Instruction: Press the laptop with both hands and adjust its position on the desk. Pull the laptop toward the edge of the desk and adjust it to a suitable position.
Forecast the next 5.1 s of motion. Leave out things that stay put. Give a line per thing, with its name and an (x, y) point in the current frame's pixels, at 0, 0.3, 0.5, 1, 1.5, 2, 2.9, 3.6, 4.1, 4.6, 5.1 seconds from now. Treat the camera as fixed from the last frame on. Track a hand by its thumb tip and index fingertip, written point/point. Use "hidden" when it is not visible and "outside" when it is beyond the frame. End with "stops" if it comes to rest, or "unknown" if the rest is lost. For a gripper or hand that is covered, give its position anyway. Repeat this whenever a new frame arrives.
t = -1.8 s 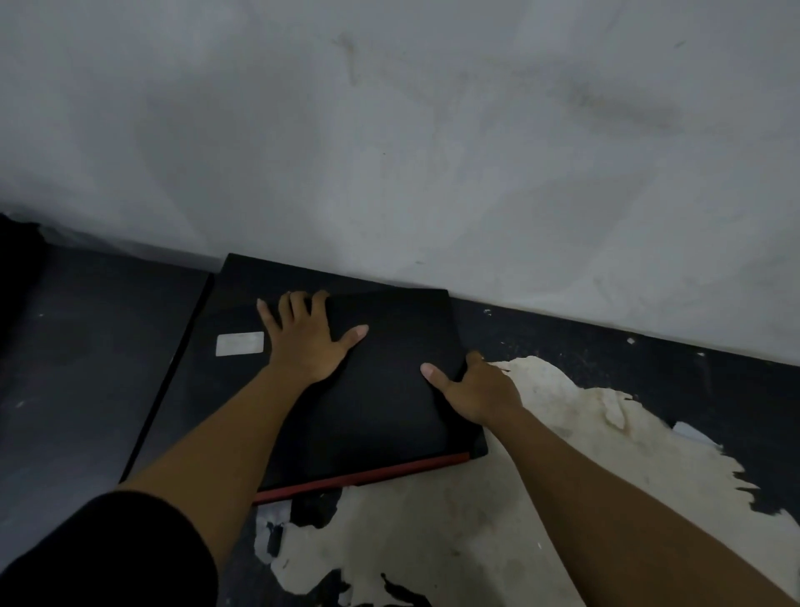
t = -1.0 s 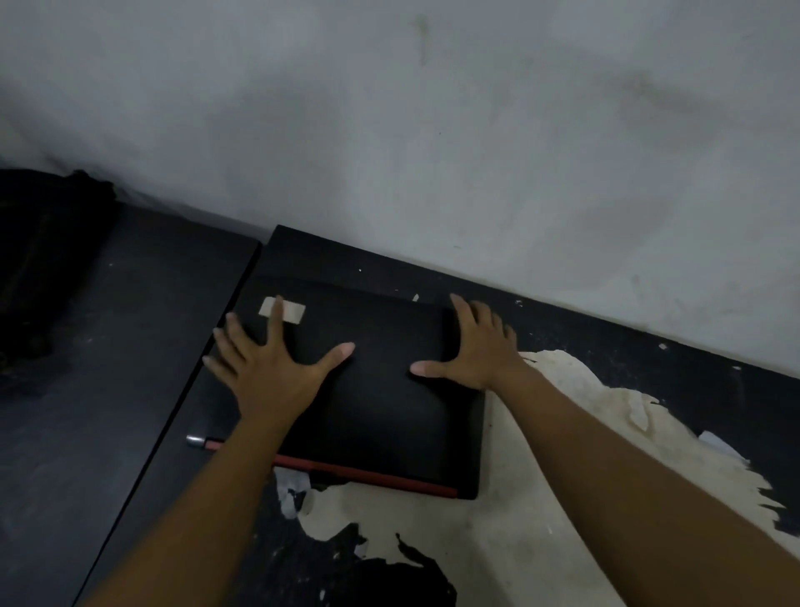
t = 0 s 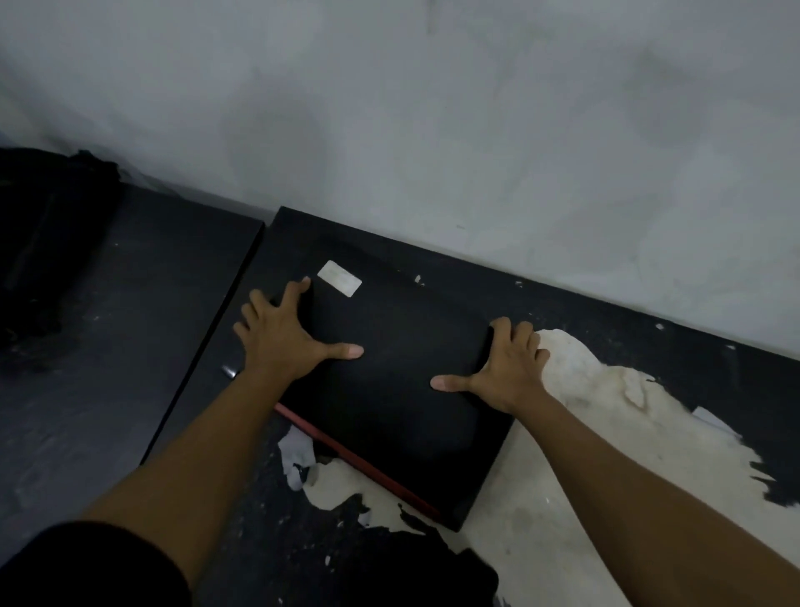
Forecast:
black laptop with red hinge: (381, 375) (424, 382) (442, 389) (435, 390) (427, 427) (416, 435) (420, 430) (446, 411) (482, 398) (485, 400) (484, 404)
left hand: (368, 348)/(305, 279) (410, 351)/(372, 268) (431, 355)/(404, 269) (420, 374)/(323, 314) (414, 430)/(338, 343) (406, 433)/(333, 337) (385, 477)/(283, 462) (402, 405)/(338, 353) (444, 365)/(410, 308) (438, 357)/(390, 289) (438, 417)/(377, 343)
right hand: (433, 380)/(489, 329) (463, 403)/(530, 376) (476, 417)/(541, 405) (468, 412)/(528, 376) (452, 447)/(518, 432) (440, 470)/(511, 420) (426, 385)/(442, 283) (490, 377)/(550, 307) (535, 399)/(611, 366) (546, 408)/(614, 372) (547, 412)/(603, 369)

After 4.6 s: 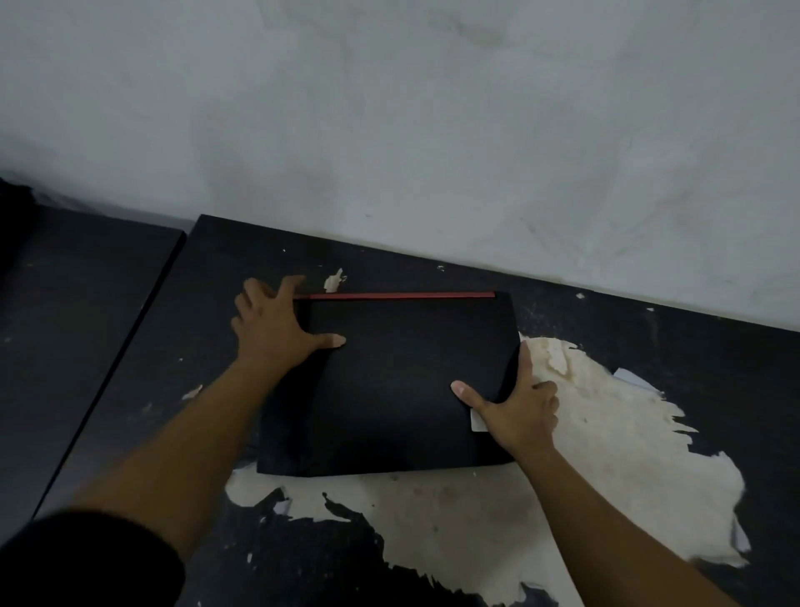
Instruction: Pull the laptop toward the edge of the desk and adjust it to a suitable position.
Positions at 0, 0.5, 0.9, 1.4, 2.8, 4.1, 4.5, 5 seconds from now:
black laptop with red hinge: (395, 378) (393, 379) (392, 385) (389, 393) outside outside outside outside
left hand: (350, 341)/(302, 281) (347, 398)/(290, 334) (350, 392)/(290, 329) (356, 405)/(287, 339) outside/(276, 577) outside/(299, 603) outside outside
right hand: (457, 379)/(526, 340) (459, 384)/(516, 338) (457, 385)/(508, 340) (457, 396)/(503, 352) outside outside outside outside

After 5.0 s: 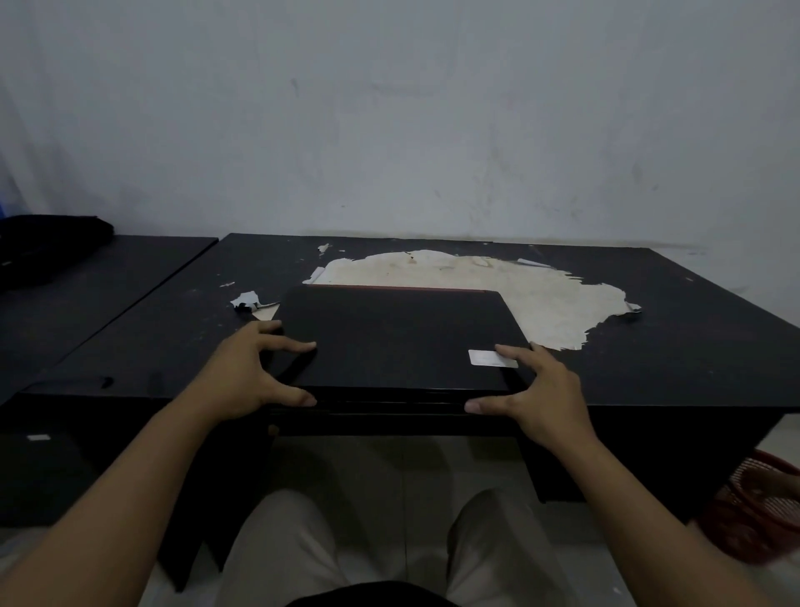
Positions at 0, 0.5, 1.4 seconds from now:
left hand: (313, 404)/(317, 347) (312, 410)/(311, 352) (346, 385)/(334, 339)
right hand: (469, 413)/(493, 346) (469, 413)/(493, 348) (449, 416)/(472, 343)

